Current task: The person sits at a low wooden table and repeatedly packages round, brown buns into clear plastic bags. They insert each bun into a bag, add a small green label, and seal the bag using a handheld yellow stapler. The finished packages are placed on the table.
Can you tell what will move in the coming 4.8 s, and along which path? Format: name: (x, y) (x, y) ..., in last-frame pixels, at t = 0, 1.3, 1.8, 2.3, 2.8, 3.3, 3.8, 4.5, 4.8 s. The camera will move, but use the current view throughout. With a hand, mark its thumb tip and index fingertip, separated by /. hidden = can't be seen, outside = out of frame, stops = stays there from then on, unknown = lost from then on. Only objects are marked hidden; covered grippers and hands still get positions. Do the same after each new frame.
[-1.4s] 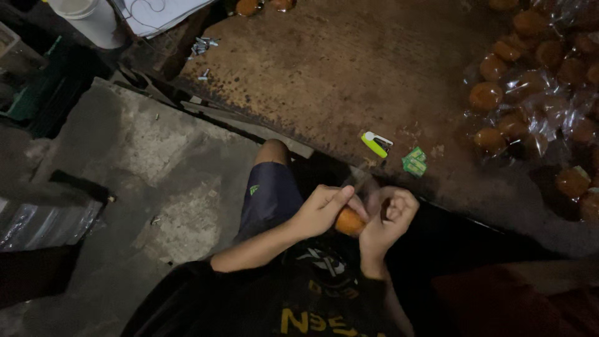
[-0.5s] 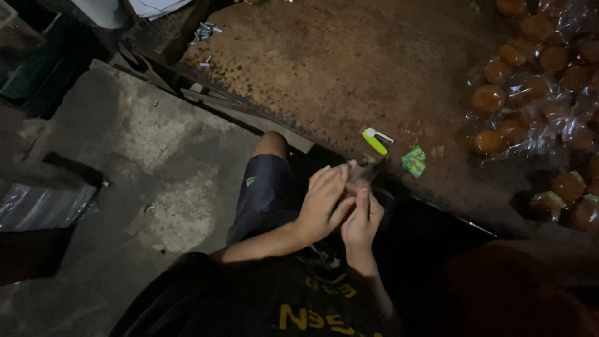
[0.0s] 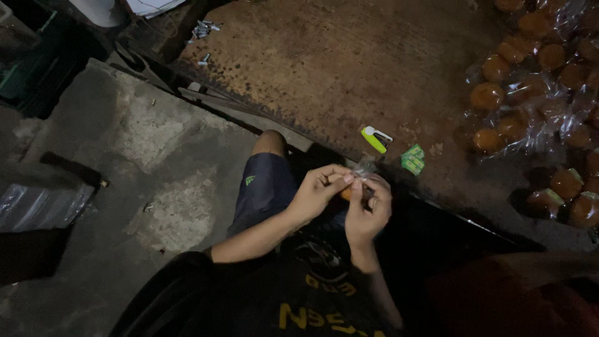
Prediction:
round brown bun in clear bag: (349, 193) (342, 186) (339, 187) (312, 188) (321, 191) (330, 192) (348, 210) (326, 225) (328, 225)
small green label: hidden hidden hidden hidden (417, 170) (415, 169) (357, 187) (334, 212) (334, 212)
left hand: (348, 179)/(356, 174) (348, 182)/(346, 165) (343, 178)/(340, 152) (305, 169)/(298, 158) (315, 173)/(308, 169) (327, 174)/(320, 173) (350, 193)/(346, 190) (329, 213)/(330, 208) (328, 212)/(324, 202)
right hand: (357, 181)/(368, 176) (357, 180)/(358, 177) (353, 181)/(355, 177) (404, 176)/(410, 169) (415, 177)/(418, 170) (417, 174)/(416, 169) (361, 198)/(362, 185) (335, 215)/(336, 210) (334, 217)/(335, 209)

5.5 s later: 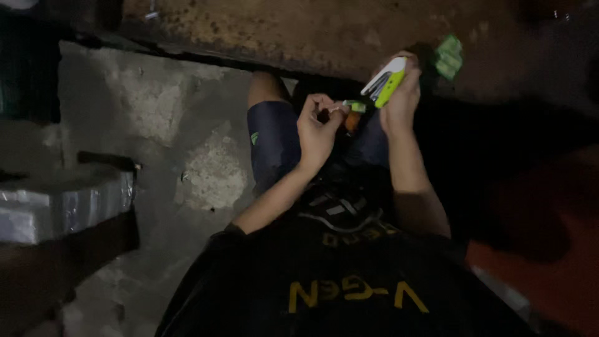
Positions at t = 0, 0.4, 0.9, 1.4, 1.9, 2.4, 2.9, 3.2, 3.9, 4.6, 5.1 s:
round brown bun in clear bag: (351, 121) (358, 138) (348, 137) (343, 128) hidden hidden hidden hidden hidden hidden hidden
yellow and white stapler: (386, 82) (387, 102) (389, 32) (415, 32) stops
small green label: (356, 107) (363, 124) (344, 118) (345, 104) hidden hidden hidden hidden hidden hidden hidden
left hand: (341, 106)/(332, 105) (356, 125)/(349, 121) (337, 119)/(334, 112) (329, 105)/(326, 91) (322, 111)/(328, 110) (313, 143)/(316, 139) (334, 139)/(332, 130) (337, 135)/(335, 127) (346, 133)/(341, 123) (342, 132)/(339, 123) (330, 133)/(333, 123)
right hand: (414, 61)/(397, 57) (383, 78)/(375, 77) (365, 31)/(388, 24) (346, 133)/(359, 109) outside (312, 142)/(310, 142) (329, 124)/(334, 133) (339, 121)/(336, 126) (340, 112)/(337, 116) (341, 113)/(337, 117) (340, 121)/(340, 122)

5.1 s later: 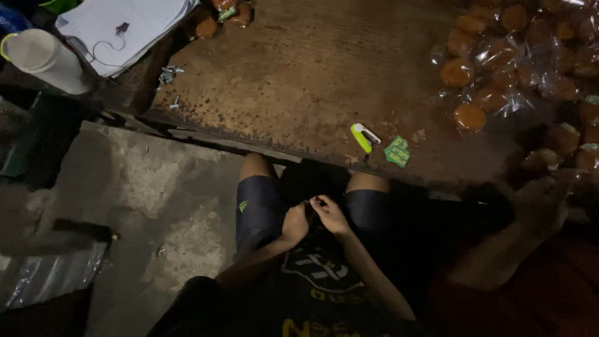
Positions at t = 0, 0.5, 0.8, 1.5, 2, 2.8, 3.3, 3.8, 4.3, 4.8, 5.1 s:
left hand: (304, 210)/(308, 202) (305, 217)/(306, 204) (310, 214)/(308, 206) (312, 214)/(310, 210) (306, 212)/(303, 206) (307, 208)/(304, 203) (311, 207)/(309, 202) (313, 204)/(309, 198) (309, 197)/(314, 199) stops
right hand: (312, 199)/(313, 202) (309, 200)/(310, 201) (309, 202)/(310, 202) (307, 200)/(308, 203) (309, 200)/(308, 201) (307, 203)/(306, 204) (309, 204)/(307, 203) (299, 215)/(308, 196) (291, 228)/(302, 197) stops

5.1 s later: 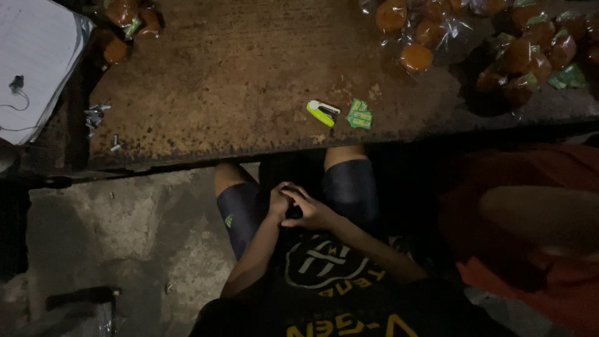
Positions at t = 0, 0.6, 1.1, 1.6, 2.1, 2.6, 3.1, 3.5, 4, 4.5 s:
round brown bun in clear bag: (416, 58) (416, 58) (416, 58) (416, 58) (416, 58) (416, 58) (416, 58) (416, 58) (390, 22) (391, 37)
right hand: (284, 227)/(282, 190) (286, 220)/(283, 189) (291, 204)/(290, 177) outside outside (363, 211)/(364, 214) (334, 135)/(333, 143) (393, 28)/(397, 25) (372, 5)/outside (385, 24)/(402, 16)

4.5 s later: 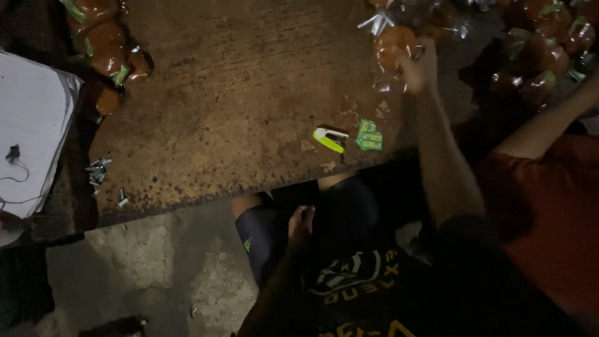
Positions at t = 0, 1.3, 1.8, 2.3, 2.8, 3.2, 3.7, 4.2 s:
round brown bun in clear bag: (395, 48) (332, 241) (313, 229) (327, 227) (342, 233) (338, 229) (341, 229) (329, 201)
left hand: (313, 208)/(308, 207) (332, 251)/(335, 237) (342, 247)/(296, 244) (317, 242)/(319, 223) (332, 250)/(342, 235) (326, 254)/(347, 239) (330, 241)/(353, 240) (324, 222)/(306, 208)
right hand: (392, 46)/(409, 34) (343, 246)/(352, 246) (312, 245)/(319, 242) (343, 217)/(341, 203) (359, 205)/(357, 218) (366, 214)/(366, 221) (347, 210)/(346, 202) (337, 207)/(329, 204)

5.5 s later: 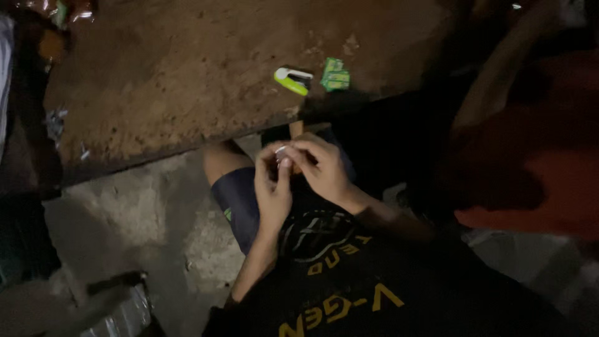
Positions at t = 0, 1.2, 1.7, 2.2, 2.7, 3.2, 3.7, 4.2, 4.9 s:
round brown bun in clear bag: (293, 166) (201, 223) (188, 237) (202, 213) (227, 208) (282, 196) (291, 201) (303, 231) (298, 233)
left hand: (285, 159)/(286, 152) (180, 230)/(189, 221) (160, 242)/(174, 234) (173, 214)/(188, 209) (199, 203)/(212, 199) (259, 181)/(260, 177) (271, 193)/(269, 195) (261, 220)/(297, 216) (253, 233)/(287, 216)

